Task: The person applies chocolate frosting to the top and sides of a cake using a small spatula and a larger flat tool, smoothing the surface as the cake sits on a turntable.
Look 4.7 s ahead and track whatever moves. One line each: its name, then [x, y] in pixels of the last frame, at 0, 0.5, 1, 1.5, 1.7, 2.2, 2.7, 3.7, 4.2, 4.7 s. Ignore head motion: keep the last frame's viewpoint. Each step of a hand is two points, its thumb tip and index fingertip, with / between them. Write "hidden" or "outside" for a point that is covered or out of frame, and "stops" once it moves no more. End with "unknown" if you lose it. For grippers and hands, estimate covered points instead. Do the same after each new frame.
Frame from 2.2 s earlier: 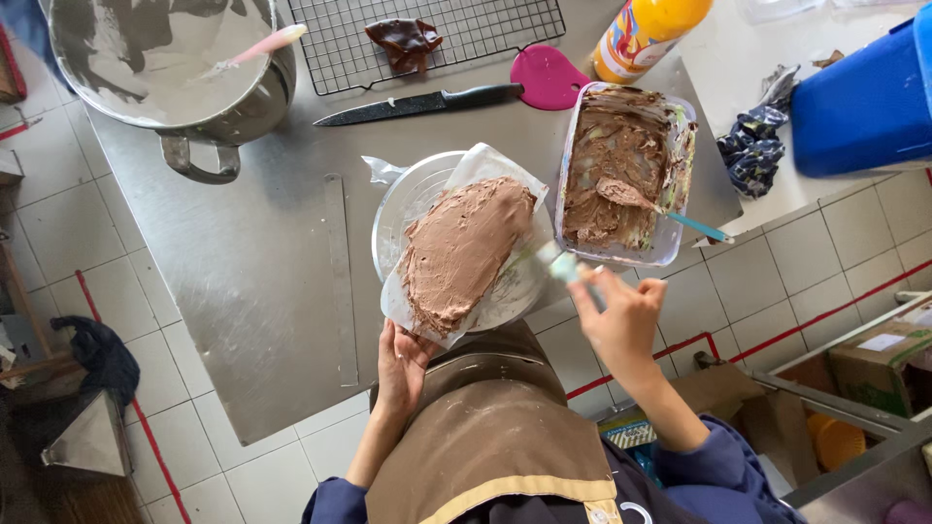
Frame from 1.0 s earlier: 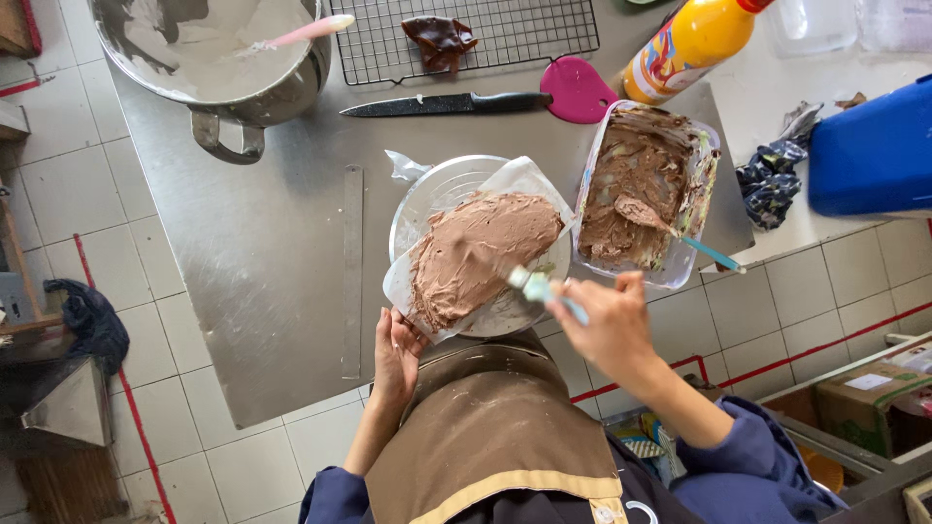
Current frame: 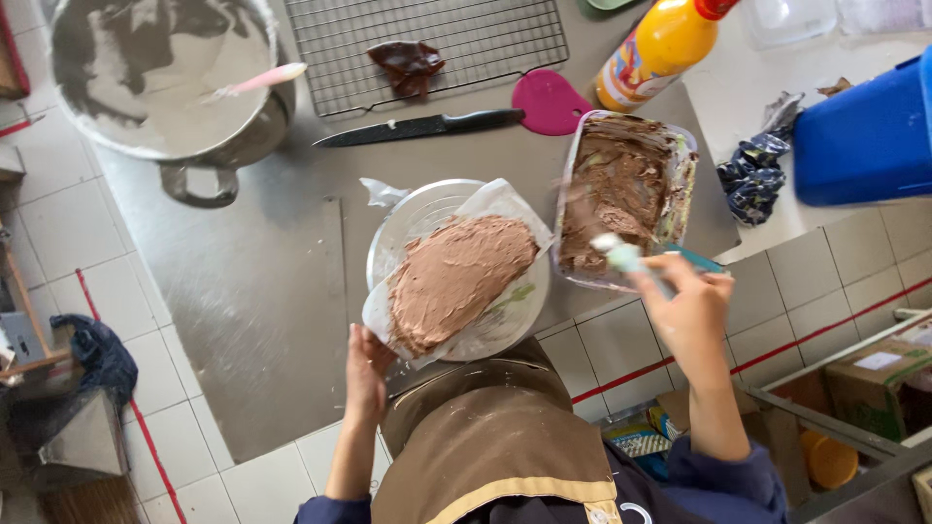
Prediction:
thin dark chocolate cake layer: [406, 65] [406, 65] [405, 34] [437, 31] [447, 31] [448, 93] [440, 226] [445, 279] [453, 281] [465, 288]
left hand: [351, 329]/[386, 317] [331, 197]/[335, 190] [392, 56]/[388, 14] [425, 27]/[424, 33] [428, 35]/[427, 27] [393, 128]/[410, 101] [371, 253]/[362, 217] [385, 291]/[368, 270] [405, 309]/[363, 287] [427, 332]/[378, 311]
right hand: [632, 277]/[645, 267] [611, 293]/[631, 288] [548, 157]/[562, 139] [443, 46]/[432, 13] [458, 36]/[455, 48] [482, 63]/[458, 77] [513, 177]/[486, 179] [500, 228]/[501, 212] [516, 253]/[530, 225] [524, 241]/[534, 214]

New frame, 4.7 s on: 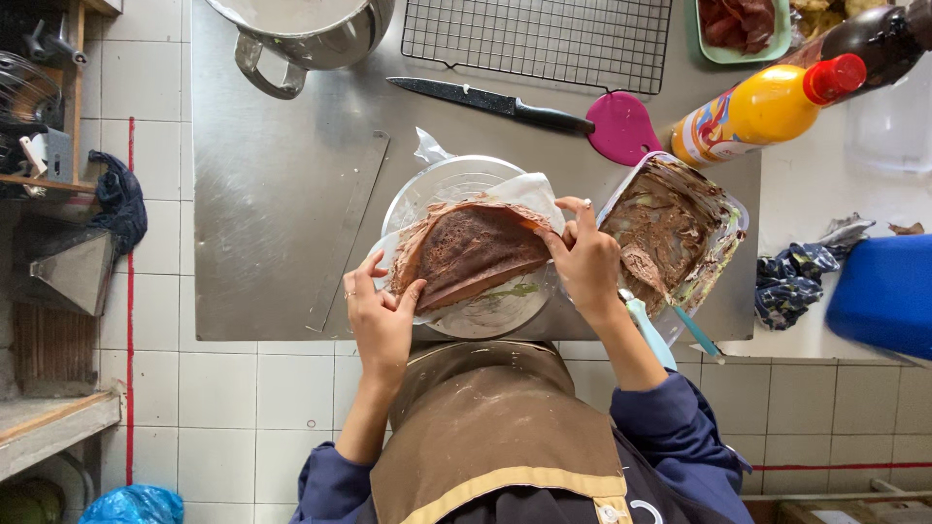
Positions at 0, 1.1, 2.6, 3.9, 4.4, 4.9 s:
offset spatula with mint handle: [629, 298] [629, 298] [583, 279] [583, 264] [594, 270] [601, 271]
silicone spatula with teal handle: [668, 297] [668, 297] [632, 296] [679, 289] [680, 297] [679, 273]
thin dark chocolate cake layer: [473, 252] [485, 238] [554, 237] stops
frosted half-round cake on parchment: [473, 263] [471, 251] [552, 243] stops
left hand: [423, 285]/[383, 249] [493, 322]/[465, 246] [572, 320]/[580, 315] [551, 306]/[557, 277] [565, 313]/[571, 285] [572, 313]/[575, 286]
right hand: [542, 228]/[560, 205] [499, 256]/[497, 206] [650, 312]/[654, 310] [674, 324]/[673, 332] [672, 326]/[677, 327] [678, 314]/[683, 301]

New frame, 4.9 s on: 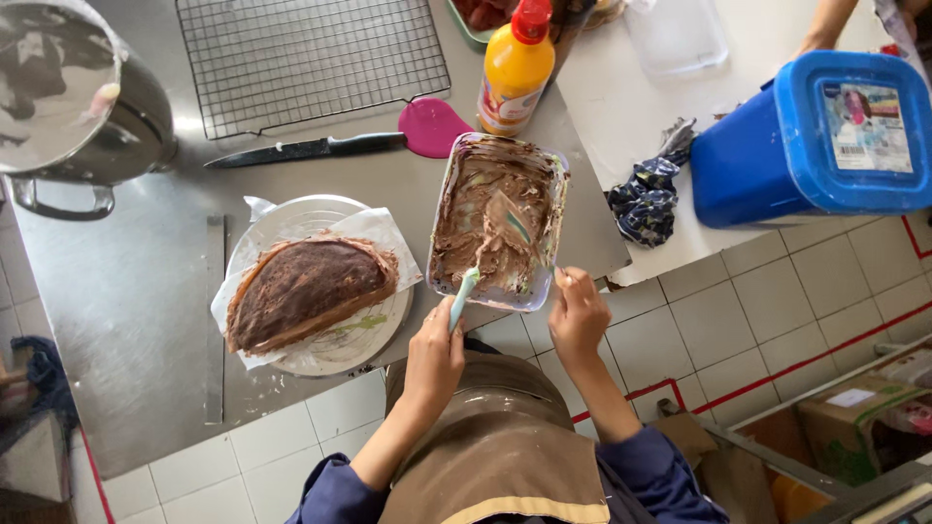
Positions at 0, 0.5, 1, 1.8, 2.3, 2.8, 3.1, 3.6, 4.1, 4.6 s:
offset spatula with mint handle: [472, 274] [460, 275] [449, 286] [431, 271] [411, 256] [408, 238] [393, 236] [399, 250] [356, 262] [378, 280]
silicone spatula with teal handle: [536, 250] [502, 291] [528, 268] [527, 242] [536, 238] [525, 230] [530, 231] [551, 219] [558, 228] [539, 209]
clear plastic frosting tub: [498, 220] [498, 220] [498, 220] [492, 218] [507, 237] [535, 256] [527, 259] [506, 245] [485, 240] [488, 243]
left hand: [459, 322]/[453, 297] [446, 310]/[436, 287] [429, 324]/[419, 299] [450, 288]/[440, 301] [441, 280]/[429, 269] [438, 260]/[431, 234] [428, 259]/[422, 229] [417, 263]/[408, 238] [395, 262]/[394, 253] [402, 277]/[398, 287]
right hand: [560, 284]/[558, 272] [539, 315]/[542, 309] [555, 293]/[559, 290] [549, 257]/[554, 255] [565, 260]/[563, 246] [570, 244]/[549, 227] [588, 249]/[554, 227] [607, 247]/[573, 222] [598, 244]/[567, 223] [560, 210]/[548, 201]

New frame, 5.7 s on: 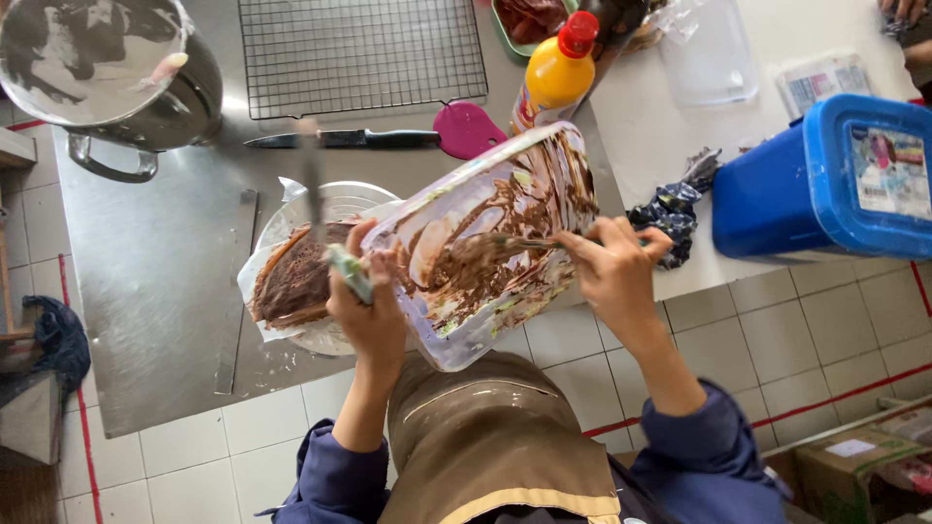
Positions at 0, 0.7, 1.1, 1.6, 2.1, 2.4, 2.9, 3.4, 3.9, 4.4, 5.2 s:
offset spatula with mint handle: [329, 247] [53, 392] outside [72, 404] [95, 353] [125, 335] [81, 350] [136, 359] [109, 358] [119, 353] [170, 286]
silicone spatula with teal handle: [521, 243] [483, 242] [474, 267] [486, 190] [514, 190] [481, 237] [507, 208] [509, 206] [503, 195] [493, 169] [409, 241]
clear plastic frosting tub: [481, 245] [277, 203] [169, 231] [328, 222] [357, 225] [359, 212] [354, 216] [355, 211] [333, 201] [364, 214] [407, 214]
left hand: [382, 253]/[386, 253] [150, 314]/[129, 303] [24, 421]/[69, 432] [178, 322]/[187, 333] [203, 293]/[211, 306] [215, 280]/[224, 294] [200, 287]/[208, 304] [214, 285]/[214, 302] [196, 288]/[196, 307] [221, 286]/[221, 305] [257, 251]/[259, 271]
right hand: [571, 251]/[554, 237] [510, 264]/[506, 254] [526, 280]/[521, 276] [522, 207]/[526, 202] [550, 205]/[555, 203] [516, 257]/[505, 243] [535, 233]/[539, 227] [537, 213]/[557, 217] [531, 212]/[540, 215] [526, 188]/[532, 187] [449, 250]/[462, 240]

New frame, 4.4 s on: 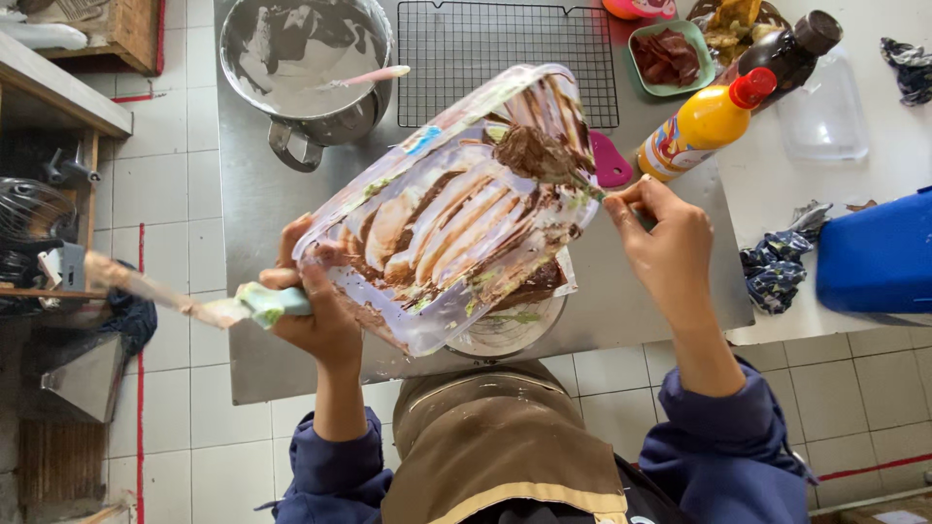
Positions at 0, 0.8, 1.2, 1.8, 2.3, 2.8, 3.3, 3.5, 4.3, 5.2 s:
offset spatula with mint handle: [218, 311] [271, 255] [242, 297] [282, 337] [147, 355] [181, 323] [208, 339] [222, 316] [207, 284] [442, 254]
silicone spatula with teal handle: [574, 179] [491, 240] [509, 259] [453, 299] [556, 268] [622, 251] [580, 169] [572, 134] [592, 177] [657, 274]
clear plastic frosting tub: [449, 208] [491, 213] [472, 168] [460, 157] [359, 141] [410, 155] [426, 148] [445, 163] [423, 144] [605, 193]
left hand: [312, 262]/[309, 279] [349, 232]/[348, 251] [331, 237]/[326, 250] [332, 254]/[328, 263] [221, 261]/[234, 273] [266, 250]/[273, 262] [282, 253]/[286, 266] [304, 243]/[305, 260] [288, 234]/[294, 242] [488, 235]/[483, 248]
right hand: [605, 200]/[611, 200] [529, 251]/[541, 243] [544, 272]/[550, 260] [493, 327]/[486, 313] [577, 293]/[578, 286] [649, 284]/[651, 272] [616, 191]/[605, 179] [600, 184]/[590, 175] [624, 213]/[624, 197] [685, 314]/[689, 307]

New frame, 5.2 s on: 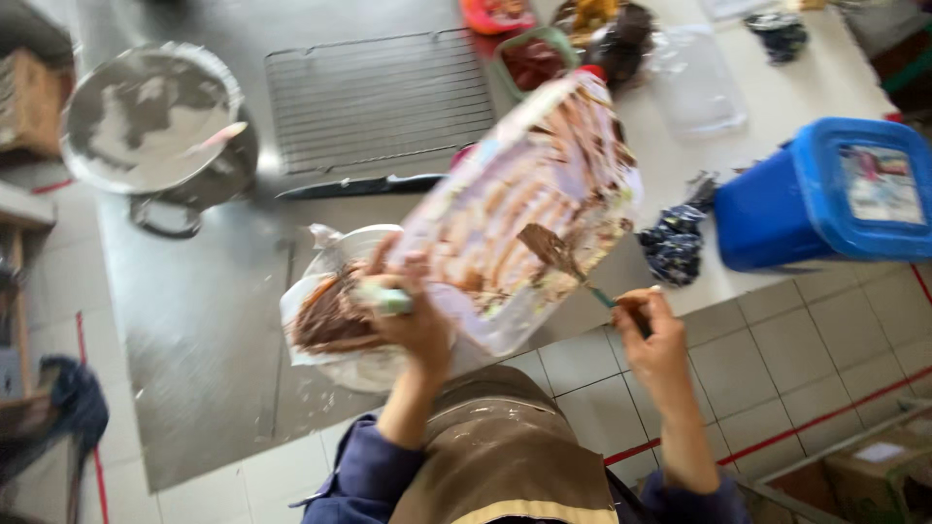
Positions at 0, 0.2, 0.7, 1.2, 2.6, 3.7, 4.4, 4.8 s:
offset spatula with mint handle: [371, 295] [472, 243] [486, 253] [498, 260] [502, 299] [455, 334] [442, 353] [443, 361]
silicone spatula with teal handle: [582, 278] [617, 297] [604, 291] [603, 285] [621, 301] stops
clear plastic frosting tub: [517, 211] [597, 233] [588, 253] [591, 256] [615, 262] stops
thin dark chocolate cake layer: [338, 316] [338, 316] [338, 316] [338, 316] [338, 316] [448, 312] [455, 314] [457, 312]
frosted half-round cake on parchment: [338, 322] [338, 322] [338, 322] [338, 322] [338, 322] [450, 316] [457, 317] [459, 315]
round white cake turntable: [364, 309] [364, 309] [364, 309] [364, 309] [412, 304] [401, 305] [406, 301] [407, 301]
left hand: [414, 269]/[411, 282] [499, 257]/[492, 249] [514, 274]/[499, 273] [524, 281]/[511, 285] [296, 348]/[332, 334] [346, 368]/[379, 353] [354, 364]/[383, 348] [357, 363]/[385, 346]
right hand: [618, 310]/[621, 303] [629, 327]/[637, 326] [608, 320]/[612, 310] [602, 312]/[609, 311] [530, 327]/[534, 309] [485, 343]/[491, 332] [471, 360]/[476, 347] [472, 379]/[473, 361]

